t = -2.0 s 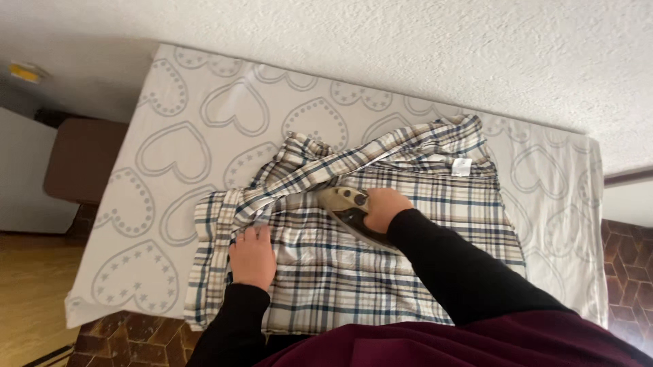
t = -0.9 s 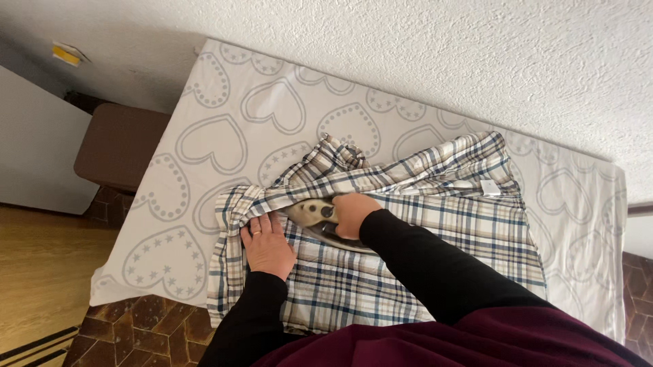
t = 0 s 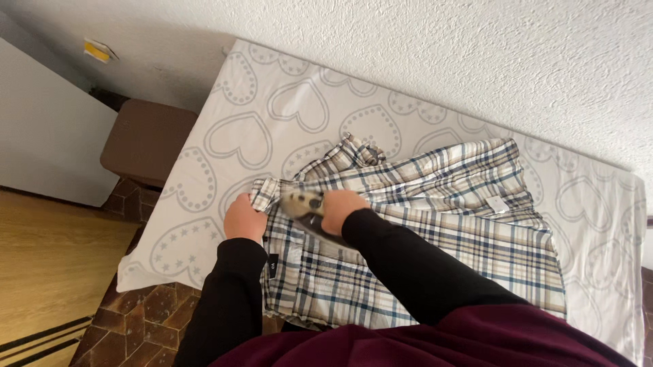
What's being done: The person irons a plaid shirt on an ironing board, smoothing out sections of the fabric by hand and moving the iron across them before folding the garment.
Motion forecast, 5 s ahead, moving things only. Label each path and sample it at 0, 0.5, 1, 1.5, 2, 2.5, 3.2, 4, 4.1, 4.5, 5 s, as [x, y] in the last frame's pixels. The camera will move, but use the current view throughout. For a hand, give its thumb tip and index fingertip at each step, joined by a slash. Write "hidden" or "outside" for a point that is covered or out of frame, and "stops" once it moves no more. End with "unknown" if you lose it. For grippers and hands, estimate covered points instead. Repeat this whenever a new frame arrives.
plaid shirt: [403, 234] [399, 234] [394, 232] [396, 237] [391, 247] [392, 244] [404, 244] [434, 261] [439, 260] [464, 301] outside
beige clothes iron: [318, 214] [310, 227] [313, 234] [320, 253] [387, 238] [467, 260] [585, 291] outside [650, 310] [642, 342] [642, 342]
left hand: [261, 212]/[248, 197] [256, 213]/[247, 201] [261, 246]/[240, 232] [254, 247]/[239, 237] [257, 246]/[240, 234] [254, 246]/[232, 228] [295, 204]/[288, 198] [335, 298]/[341, 285] [326, 300]/[328, 289] [327, 335]/[336, 339] outside
right hand: [329, 217]/[333, 218] [320, 228]/[326, 234] [327, 236]/[329, 239] [330, 258]/[337, 257] [397, 242]/[400, 237] [490, 262]/[497, 260] [625, 294]/[632, 302] outside outside [530, 320]/[529, 292] outside

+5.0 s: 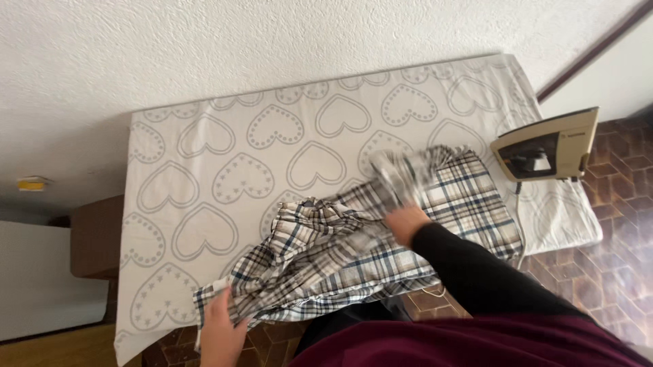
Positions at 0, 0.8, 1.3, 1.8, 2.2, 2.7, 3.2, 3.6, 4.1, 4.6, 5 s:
plaid shirt: [362, 240] [377, 240] [380, 226] [328, 59] [343, 109] [320, 134] [311, 131] [314, 122] [320, 124] [308, 75] [333, 104]
left hand: [248, 315]/[233, 290] [262, 304]/[254, 288] [184, 268]/[185, 236] [127, 87]/[120, 59] [207, 184]/[216, 151] [232, 241]/[229, 235] [226, 228]/[229, 222] [231, 211]/[236, 212] [199, 211]/[204, 211] [136, 82]/[139, 74] [211, 195]/[215, 187]
right hand: [395, 226]/[393, 225] [474, 207]/[482, 198] [573, 115]/[571, 121] outside [480, 81]/[490, 78] [405, 161]/[399, 170] [377, 52]/[384, 32] [354, 161]/[356, 138] [392, 147]/[392, 145] [479, 4]/outside [494, 115]/[479, 102]

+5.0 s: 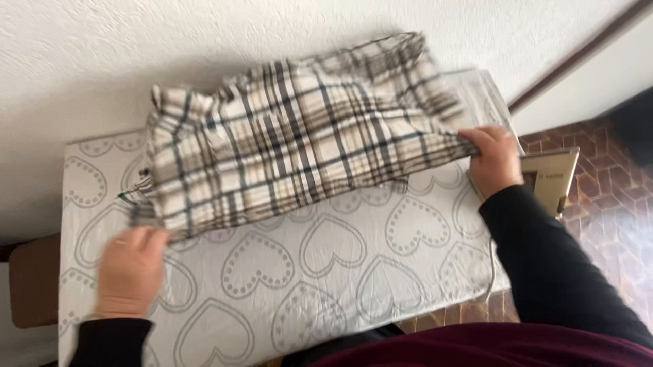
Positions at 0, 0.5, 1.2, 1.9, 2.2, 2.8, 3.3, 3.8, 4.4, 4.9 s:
plaid shirt: [301, 138] [307, 190] [293, 195] stops
beige clothes iron: [536, 183] [536, 183] [536, 183] [526, 165] [473, 241] [470, 238] [461, 217] [449, 186] [440, 167] [417, 186]
left hand: [161, 244]/[166, 234] [214, 309]/[220, 301] [302, 328]/[299, 295] [315, 324]/[306, 294] [323, 322]/[316, 292] [318, 312]/[314, 288] [309, 304]/[300, 276] stops
right hand: [478, 149]/[462, 134] [465, 243]/[457, 241] [388, 294]/[393, 261] [506, 192]/[517, 185] [456, 235]/[471, 234] [463, 218]/[477, 223] [454, 205]/[468, 206] [442, 179]/[453, 183] [434, 164]/[445, 166] [422, 206]/[417, 188]

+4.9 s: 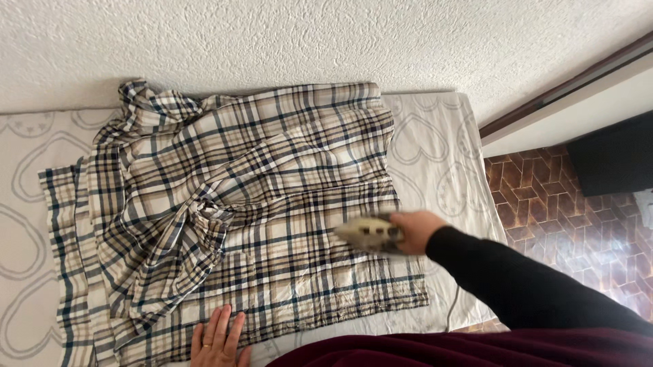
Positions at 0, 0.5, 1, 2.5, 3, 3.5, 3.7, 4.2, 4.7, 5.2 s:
plaid shirt: [243, 209] [243, 209] [243, 209] [243, 209] [254, 213] [250, 212] [248, 211] [244, 217] [237, 224] [243, 222]
beige clothes iron: [383, 236] [392, 201] [385, 280] [297, 339] [237, 366] [360, 334] [341, 331] [245, 350] outside outside
left hand: [254, 341]/[242, 312] [252, 348]/[243, 314] [248, 346]/[242, 314] [180, 346]/[159, 321] [141, 362]/[117, 355] [129, 365]/outside outside outside outside outside
right hand: [385, 247]/[383, 224] [402, 201]/[402, 188] [394, 287]/[397, 272] [313, 348]/[312, 322] outside/[255, 342] [383, 341]/[377, 314] [364, 344]/[361, 319] [268, 359]/[273, 336] outside outside/[240, 352]

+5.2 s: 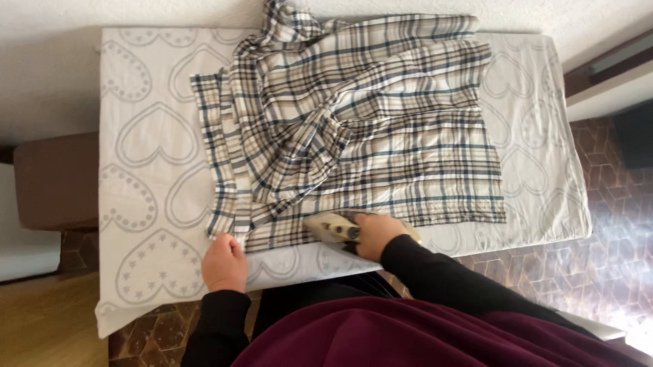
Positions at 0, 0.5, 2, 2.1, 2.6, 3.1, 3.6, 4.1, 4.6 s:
plaid shirt: [352, 133] [358, 132] [360, 129] [360, 129] [360, 129] [366, 128] [357, 126] [361, 124] [367, 116]
beige clothes iron: [350, 231] [444, 222] [500, 187] [498, 185] [480, 156] [468, 171] [455, 173] [413, 129] [389, 133]
left hand: [233, 241]/[233, 247] [232, 248]/[237, 250] [351, 235]/[353, 240] [349, 235]/[353, 242] [359, 199]/[363, 187] [365, 145]/[364, 126] [340, 123]/[338, 118] [334, 109]/[335, 109] [326, 108]/[318, 92]
right hand: [360, 243]/[362, 229] [460, 228]/[458, 217] [516, 185]/[512, 178] [511, 186]/[509, 182] [496, 154]/[493, 150] [479, 172]/[472, 162] [467, 178]/[457, 168] [424, 129]/[420, 128] [402, 129]/[397, 131]

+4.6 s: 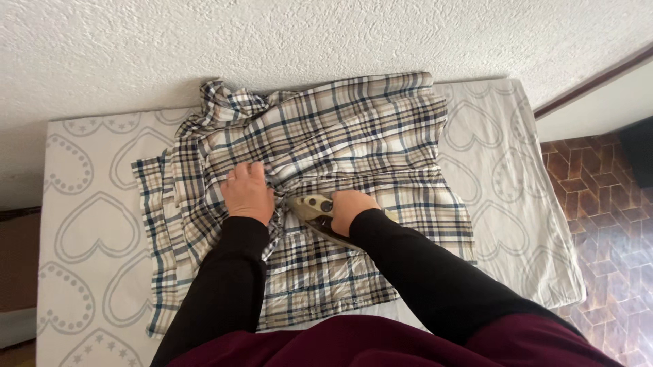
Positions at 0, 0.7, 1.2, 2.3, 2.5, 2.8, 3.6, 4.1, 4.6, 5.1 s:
plaid shirt: [311, 194] [308, 199] [308, 194] [311, 202] [311, 202] [311, 202] [307, 201] [302, 203] [287, 214] [293, 214]
beige clothes iron: [329, 216] [326, 204] [315, 217] [376, 238] [358, 260] [334, 267] [272, 249] [250, 260] [242, 267] [217, 278]
left hand: [269, 188]/[258, 173] [266, 220]/[268, 198] [225, 196]/[235, 187] [303, 308]/[294, 278] [301, 315]/[273, 263] [298, 310]/[264, 265] [217, 240]/[201, 231] [196, 255]/[153, 248] [158, 255]/[155, 244] [165, 283]/[164, 278]
right hand: [341, 213]/[340, 211] [339, 203]/[340, 200] [326, 217]/[326, 212] [385, 243]/[380, 231] [374, 275]/[365, 256] [341, 279]/[337, 265] [281, 255]/[285, 246] [259, 266]/[265, 258] [250, 265]/[255, 257] [224, 276]/[232, 271]

